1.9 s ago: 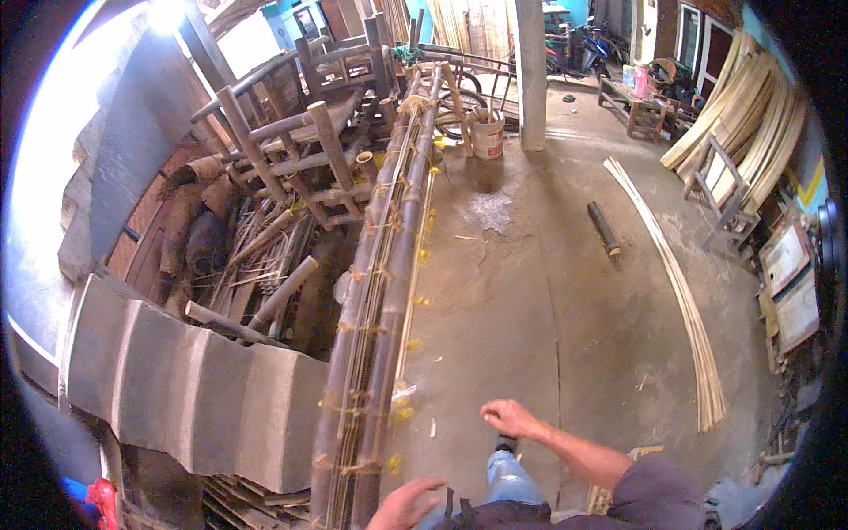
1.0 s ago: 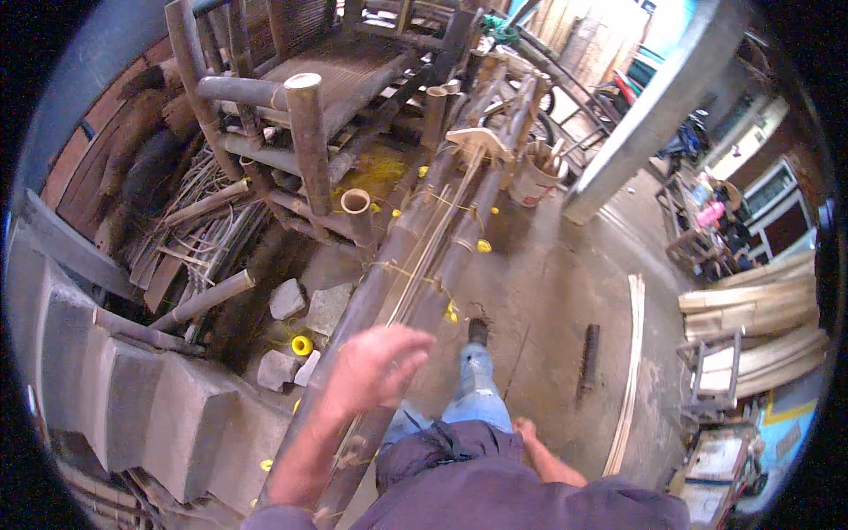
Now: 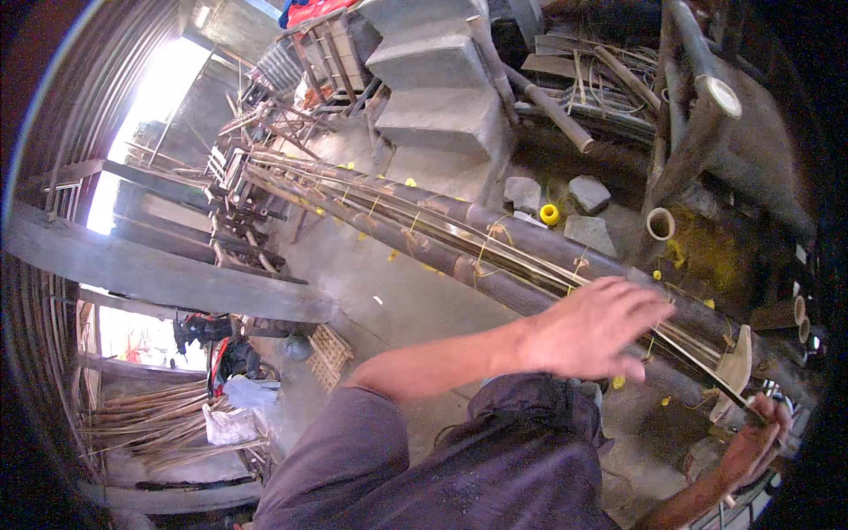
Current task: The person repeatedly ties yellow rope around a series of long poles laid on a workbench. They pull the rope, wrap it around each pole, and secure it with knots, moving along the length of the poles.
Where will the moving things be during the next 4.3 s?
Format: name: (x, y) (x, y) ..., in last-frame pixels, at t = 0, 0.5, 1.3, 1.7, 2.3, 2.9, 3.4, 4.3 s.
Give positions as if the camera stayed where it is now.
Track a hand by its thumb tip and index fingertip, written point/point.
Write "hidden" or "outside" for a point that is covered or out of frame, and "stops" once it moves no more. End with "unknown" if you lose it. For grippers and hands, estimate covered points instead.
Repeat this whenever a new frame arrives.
long thin bamboo strip: (510, 249) (531, 262) (533, 271) (539, 274) (623, 311) (623, 311) (614, 308) (576, 285)
yellow twine bundle: (624, 378) (624, 378) (630, 262) (669, 321) (673, 279) stops
yellow twine bundle: hidden (719, 304) (644, 358) (588, 388) (610, 374) stops
yellow twine bundle: hidden hidden hidden hidden hidden hidden (721, 305) (735, 255)
yellow twine bundle: hidden hidden (710, 300) (710, 300) (710, 300) (710, 300) (688, 338) (634, 408)
left hand: (639, 378)/(667, 306) (626, 301)/(625, 298) (648, 321)/(647, 312) (639, 329)/(636, 325) (683, 272)/(675, 264) (683, 276)/(680, 257) (706, 365)/(702, 361) (724, 277)/(712, 285)
right hand: (771, 427)/(775, 407) (689, 391)/(685, 380) (636, 294)/(634, 276) (604, 372)/(602, 364) (616, 446)/(618, 442) (665, 426)/(671, 415) (716, 317)/(715, 301) (635, 423)/(637, 404)

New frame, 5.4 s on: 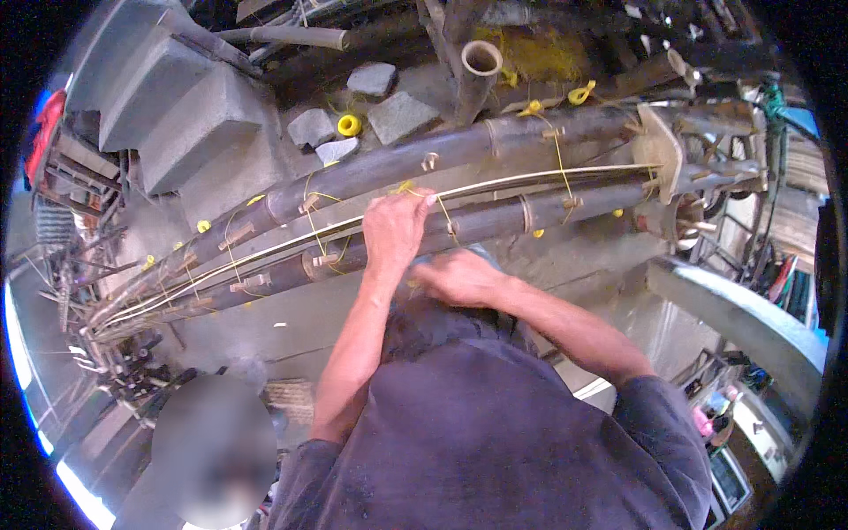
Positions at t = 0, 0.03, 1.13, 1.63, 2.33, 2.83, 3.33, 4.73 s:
long thin bamboo strip: (298, 240) (301, 237) (276, 240) (262, 238) (301, 236) stops
yellow twine bundle: (404, 188) (415, 183) (413, 126) (413, 126) (413, 126) (413, 126) (413, 126) hidden
yellow twine bundle: (421, 276) (412, 279) hidden hidden (450, 247) stops
yellow twine bundle: hidden hidden hidden (248, 195) (302, 116) (291, 142) (281, 167) (281, 167)
yellow twine bundle: hidden hidden hidden hidden (305, 295) hidden hidden (316, 274)
left hand: (434, 194)/(427, 197) (438, 188)/(432, 194) (305, 135)/(306, 123) (338, 219)/(334, 213) (319, 130)/(319, 157) (262, 157)/(270, 149) (187, 243)/(190, 233) (218, 168)/(228, 170)
right hand: (415, 267)/(401, 248) (410, 276)/(396, 258) (360, 299)/(357, 281) (273, 138)/(296, 124) (323, 316)/(330, 308) (432, 184)/(447, 181) (315, 310)/(320, 301) (250, 345)/(237, 311)

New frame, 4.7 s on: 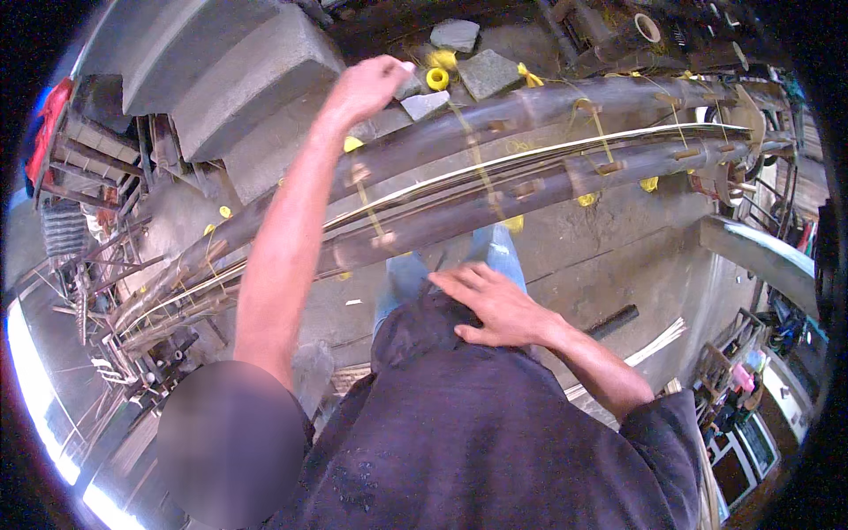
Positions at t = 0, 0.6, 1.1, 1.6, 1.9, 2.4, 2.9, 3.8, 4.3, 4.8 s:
long thin bamboo strip: (424, 184) (393, 182) (430, 181) (430, 181) (430, 181) (383, 187) (353, 215) (277, 240) (315, 228) (312, 221)
yellow twine bundle: (443, 60) (451, 77) (458, 92) (458, 92) (458, 92) hidden hidden hidden hidden hidden
yellow twine bundle: (344, 276) (242, 164) (313, 145) (273, 158) (252, 165) (252, 165) hidden hidden hidden hidden
yellow twine bundle: (351, 143) (351, 143) (365, 303) (449, 226) (414, 263) hidden hidden hidden hidden hidden
yellow twine bundle: hidden hidden hidden hidden (339, 277) (215, 174) (268, 170) stops
yellow twine bundle: hidden hidden hidden (287, 178) (287, 178) (287, 178) (287, 325) hidden hidden (331, 280)
yellow twine bundle: hidden hidden hidden hidden hidden (259, 298) (219, 294) (155, 288) (156, 275) (158, 260)
yellow twine bundle: hidden hidden hidden hidden (233, 204) (233, 204) (233, 204) (237, 211) (239, 215) (216, 237)
left hand: (408, 66)/(405, 77) (384, 193)/(376, 185) (348, 151)/(359, 165) (312, 109)/(319, 108) (232, 233)/(250, 231) (299, 231)/(299, 224) (273, 201)/(289, 207) (234, 265)/(237, 259) (229, 266)/(231, 264) (234, 268)/(233, 267)
right hand: (453, 311)/(434, 264) (286, 161)/(297, 133) (362, 304)/(363, 296) (458, 148)/(468, 144) (372, 312)/(377, 291) (245, 166)/(266, 155) (300, 315)/(311, 312) (164, 259)/(169, 247) (212, 229)/(224, 224) (187, 251)/(203, 255)

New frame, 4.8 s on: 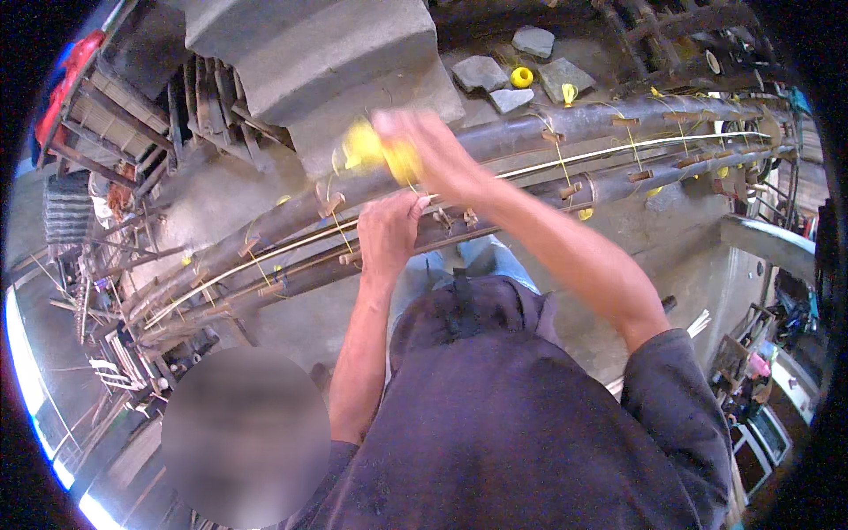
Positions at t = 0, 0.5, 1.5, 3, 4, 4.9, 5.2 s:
long thin bamboo strip: (550, 163) (548, 173) (526, 177) (506, 172) (521, 164) stops
yellow twine bundle: (363, 146) (415, 72) (485, 128) hidden hidden hidden hidden
yellow twine bundle: (401, 162) (413, 292) hidden hidden hidden hidden hidden
yellow twine bundle: hidden hidden hidden (228, 152) (248, 245) (248, 245) (253, 236)
yellow twine bundle: hidden hidden hidden hidden hidden (188, 250) (227, 210)
yellow twine bundle: hidden hidden hidden hidden hidden (212, 346) (221, 317)
left hand: (433, 203)/(420, 204) (426, 103)/(421, 122) (354, 225)/(348, 224) (276, 246)/(273, 244) (187, 246)/(193, 235) (192, 269)/(203, 274) (220, 197)/(225, 204)
right hand: (390, 158)/(401, 173) (412, 290)/(422, 285) (303, 133)/(311, 149) (240, 193)/(253, 199) (241, 318)/(245, 315) (225, 338)/(220, 331) (200, 260)/(207, 253)

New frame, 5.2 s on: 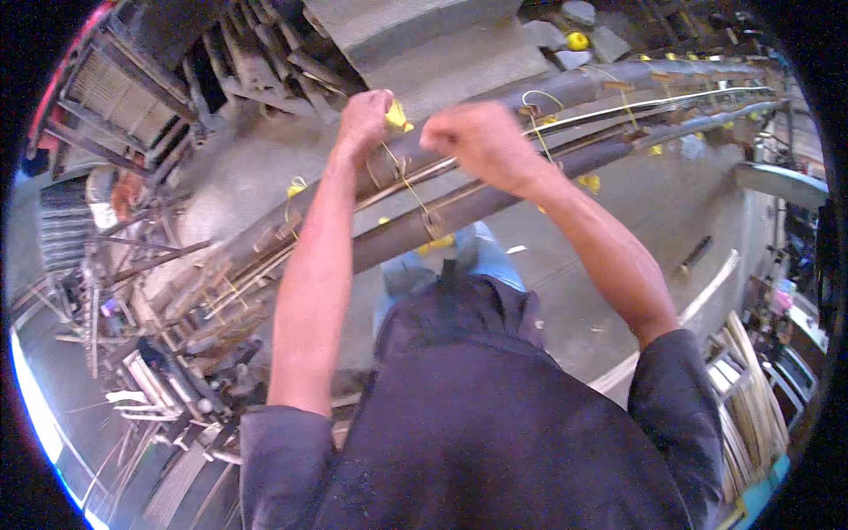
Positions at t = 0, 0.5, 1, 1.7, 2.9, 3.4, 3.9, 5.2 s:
long thin bamboo strip: (623, 109) (623, 109) (623, 109) (623, 109) (623, 109) (623, 109) (623, 109) (478, 143)
yellow twine bundle: (554, 107) (539, 101) (526, 96) (370, 150) (370, 150) (370, 150) hidden hidden
yellow twine bundle: hidden hidden hidden hidden (240, 127) (321, 150) hidden hidden
yellow twine bundle: (295, 188) (295, 188) (295, 188) (295, 188) (314, 325) (304, 318) (292, 310) (292, 310)
left hand: (390, 95)/(389, 108) (477, 81)/(464, 74) (518, 100)/(510, 89) (329, 107)/(329, 101) (242, 138)/(255, 161) (247, 163)/(251, 156) (262, 252)/(268, 238) (247, 276)/(243, 261)
right hand: (437, 141)/(441, 136) (585, 163)/(585, 157) (556, 235)/(554, 230) (395, 303)/(391, 285) (325, 321)/(333, 314) (362, 217)/(352, 197) (378, 188)/(396, 182) (154, 320)/(165, 303)

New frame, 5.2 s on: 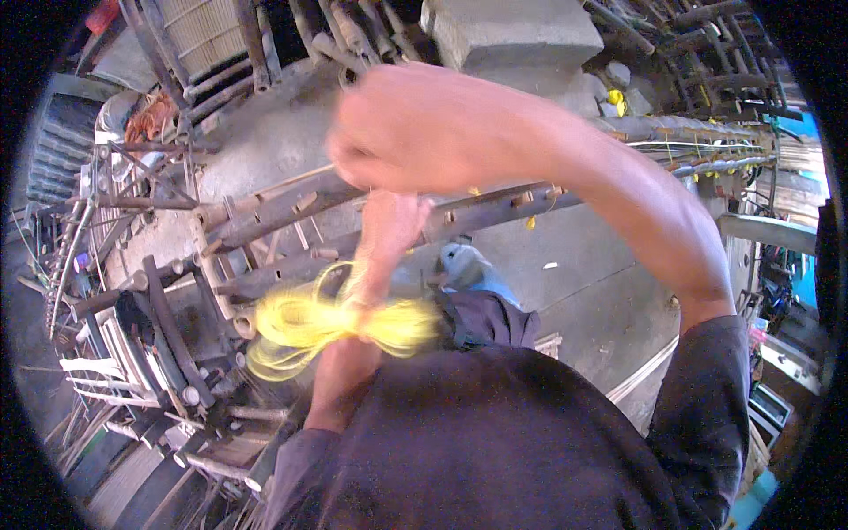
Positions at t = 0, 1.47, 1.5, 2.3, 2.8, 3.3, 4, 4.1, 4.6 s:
long thin bamboo strip: (669, 146) (644, 149) (644, 149) (621, 148) (638, 158) (634, 150) hidden hidden hidden
yellow twine bundle: (344, 322) (363, 70) (380, 60) (422, 112) (422, 112) (422, 112) hidden hidden hidden
yellow twine bundle: hidden (463, 277) (463, 250) (463, 250) (463, 250) (463, 250) hidden hidden hidden
yellow twine bundle: hidden hidden hidden (355, 242) (351, 168) (351, 105) hidden hidden hidden
yellow twine bundle: hidden hidden hidden hidden (380, 119) (329, 284) hidden hidden hidden
left hand: (439, 191)/(428, 176) (425, 111)/(416, 126) (431, 110)/(420, 124) (384, 210)/(380, 205) (390, 200)/(386, 202) (368, 170)/(372, 187) (394, 84)/(381, 81) (456, 76)/(448, 75) (617, 215)/(622, 201)
right hand: (369, 161)/(388, 152) (446, 229)/(443, 221) (446, 204)/(445, 197) (340, 221)/(337, 208) (398, 97)/(395, 103) (347, 310)/(359, 310) (491, 376)/(500, 361) (530, 336)/(540, 321) (510, 321)/(506, 326)

